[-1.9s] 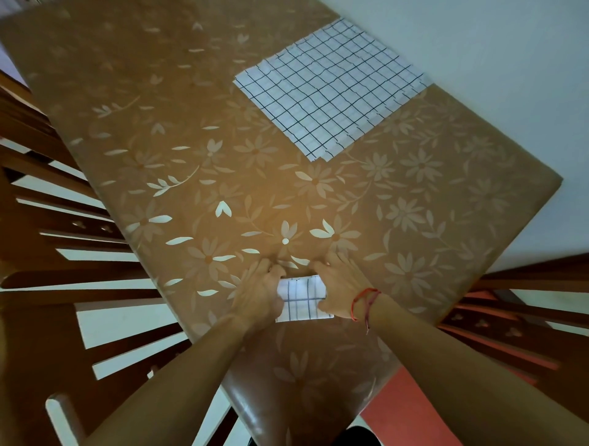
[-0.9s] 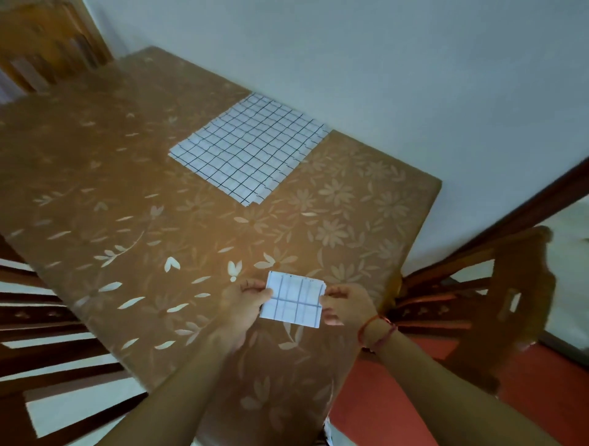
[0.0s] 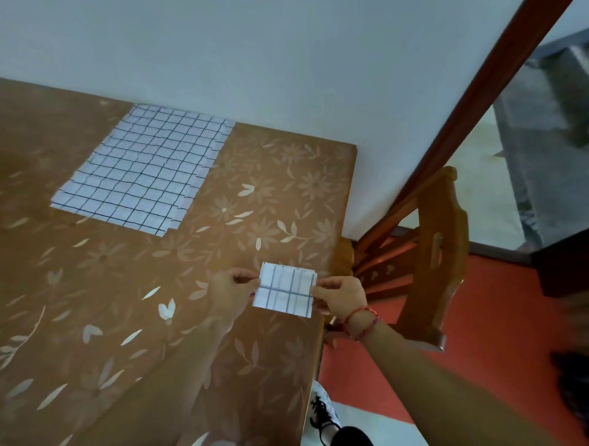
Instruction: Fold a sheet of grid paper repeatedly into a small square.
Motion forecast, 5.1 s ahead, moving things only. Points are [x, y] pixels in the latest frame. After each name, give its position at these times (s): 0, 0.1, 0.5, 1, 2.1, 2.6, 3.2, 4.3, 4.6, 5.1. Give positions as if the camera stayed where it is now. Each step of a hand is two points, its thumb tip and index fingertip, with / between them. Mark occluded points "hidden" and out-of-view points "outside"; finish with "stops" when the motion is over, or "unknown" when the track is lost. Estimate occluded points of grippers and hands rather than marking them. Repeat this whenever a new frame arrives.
left hand: [257, 281]/[259, 277] [257, 278]/[258, 274] [255, 270]/[257, 265] [255, 266]/[257, 265] [259, 276]/[264, 257] [251, 279]/[260, 258] [250, 274]/[262, 252] [247, 268]/[260, 263] stops
right hand: [311, 290]/[313, 292] [309, 288]/[312, 290] [301, 278]/[304, 277] [299, 276]/[299, 275] [265, 276]/[265, 255] [274, 283]/[277, 260] [305, 289]/[300, 273] [304, 268]/[290, 265] [304, 270]/[291, 260] [302, 270]/[292, 265]

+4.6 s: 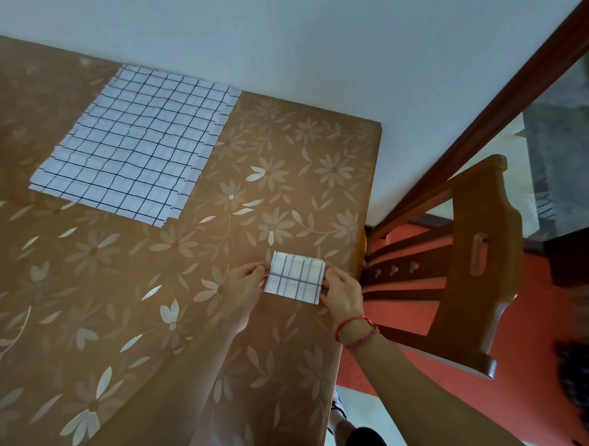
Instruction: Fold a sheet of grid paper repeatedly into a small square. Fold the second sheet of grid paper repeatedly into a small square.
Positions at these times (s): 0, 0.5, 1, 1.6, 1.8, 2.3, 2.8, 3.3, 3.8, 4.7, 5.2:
white grid paper sheet: [139, 143] [139, 143] [139, 143] [139, 143] [139, 143] [139, 143] [139, 143] [139, 143] [141, 160] [136, 195] [128, 231]
left hand: [261, 269]/[274, 265] [259, 270]/[273, 268] [240, 285]/[246, 274] [203, 326]/[206, 310] [174, 345]/[163, 322] [118, 347]/[95, 319] [120, 257]/[101, 242] [139, 220]/[124, 205] [142, 228]/[136, 222] [133, 276]/[120, 249] [68, 322]/[66, 333]
right hand: [325, 272]/[311, 261] [323, 272]/[312, 266] [324, 283]/[315, 283] [278, 296]/[289, 272] [238, 308]/[243, 273] [187, 295]/[184, 257] [175, 223]/[167, 198] [162, 221]/[165, 199] [167, 228]/[170, 211] [174, 248]/[170, 243] [188, 263]/[201, 264]

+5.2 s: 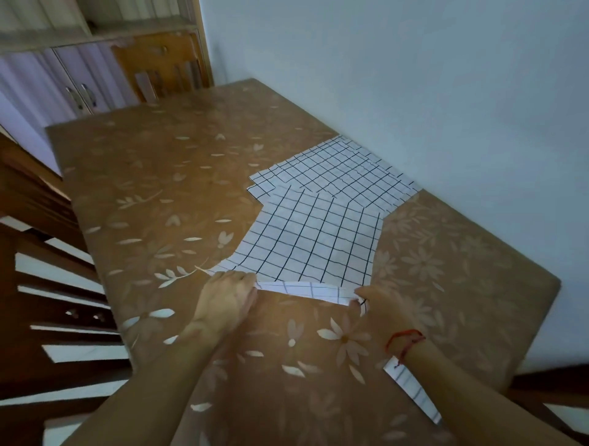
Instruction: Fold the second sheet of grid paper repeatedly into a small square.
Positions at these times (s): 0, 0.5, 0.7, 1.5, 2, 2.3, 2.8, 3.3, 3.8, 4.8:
white grid paper sheet: [308, 246] [276, 320] [268, 347] [263, 340] [267, 324] [265, 322] [264, 321] stops
left hand: [250, 287]/[243, 294] [212, 398]/[209, 403] [203, 427]/[193, 439] [232, 403]/[239, 369] [259, 428]/[265, 396] [259, 415]/[262, 389] [266, 399]/[265, 371] [255, 402]/[250, 372] [251, 400]/[245, 372] [236, 423]/[232, 391]
right hand: [353, 300]/[357, 307] [360, 371]/[369, 381] [364, 428]/[386, 411] [345, 334]/[352, 339] [331, 295]/[338, 306] [329, 294]/[332, 292] [292, 382]/[302, 342] [336, 364]/[344, 334] [350, 351]/[355, 334] [249, 428]/[258, 385]

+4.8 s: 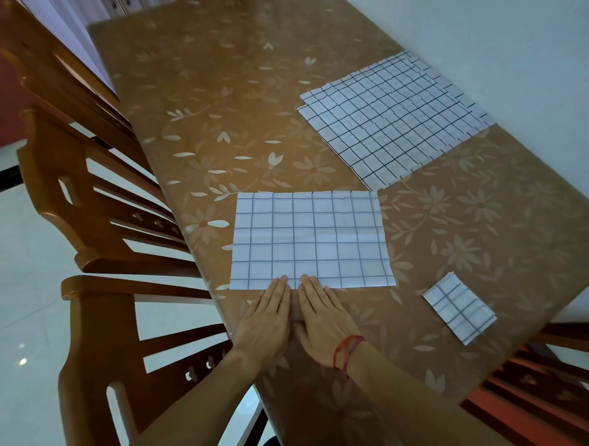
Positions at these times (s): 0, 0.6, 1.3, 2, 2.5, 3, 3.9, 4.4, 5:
white grid paper sheet: [311, 240] [312, 242] [311, 241] [311, 239] [312, 239] [327, 235] [334, 297] [330, 294] [326, 291]
left hand: [287, 318]/[282, 295] [251, 314]/[239, 284] [290, 279]/[286, 248] [309, 267]/[311, 239] [310, 267]/[311, 240] [321, 280]/[320, 246] [285, 341]/[311, 305] unknown
right hand: [298, 323]/[305, 293] [355, 309]/[373, 280] [368, 302]/[384, 278] [379, 232]/[388, 238] [373, 214]/[385, 226] [387, 240]/[402, 251] [406, 343]/[416, 342] unknown

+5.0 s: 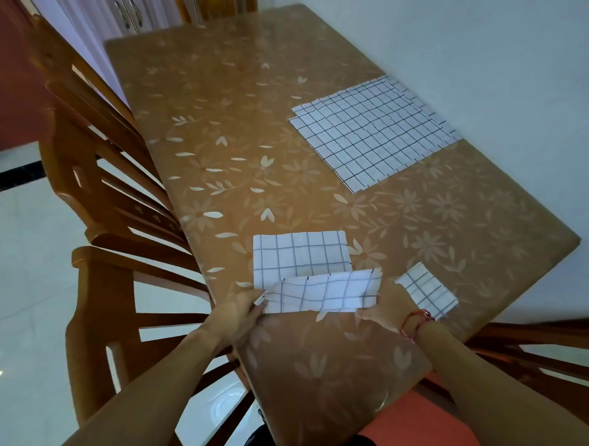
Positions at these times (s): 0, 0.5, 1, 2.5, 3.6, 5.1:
white grid paper sheet: [308, 276] [304, 269] [301, 265] [297, 272] stops
left hand: [265, 296]/[268, 300] [257, 296]/[256, 294] [252, 290]/[253, 289] [255, 307]/[250, 247] [255, 313]/[249, 245] [257, 312]/[250, 244]
right hand: [373, 339]/[383, 321] [352, 284]/[354, 268] [338, 274]/[344, 277] [258, 329]/[261, 289] [304, 334]/[324, 300] [330, 256]/[333, 262]

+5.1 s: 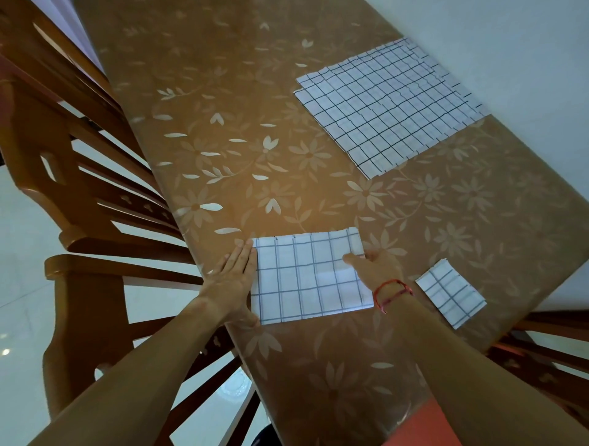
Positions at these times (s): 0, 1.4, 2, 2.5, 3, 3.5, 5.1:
white grid paper sheet: [310, 275] [337, 287] [332, 301] [332, 281] [329, 274] [325, 273] [324, 273]
left hand: [265, 319]/[255, 242] [298, 322]/[310, 285] [283, 351]/[298, 314] [291, 298]/[293, 296] [287, 290]/[285, 278] [289, 284]/[287, 257] [287, 292]/[283, 257]
right hand: [346, 255]/[351, 263] [361, 353]/[350, 335] [374, 340]/[368, 323] [368, 300]/[367, 292] [359, 287]/[361, 264] [331, 280]/[339, 255] [358, 294]/[357, 252]

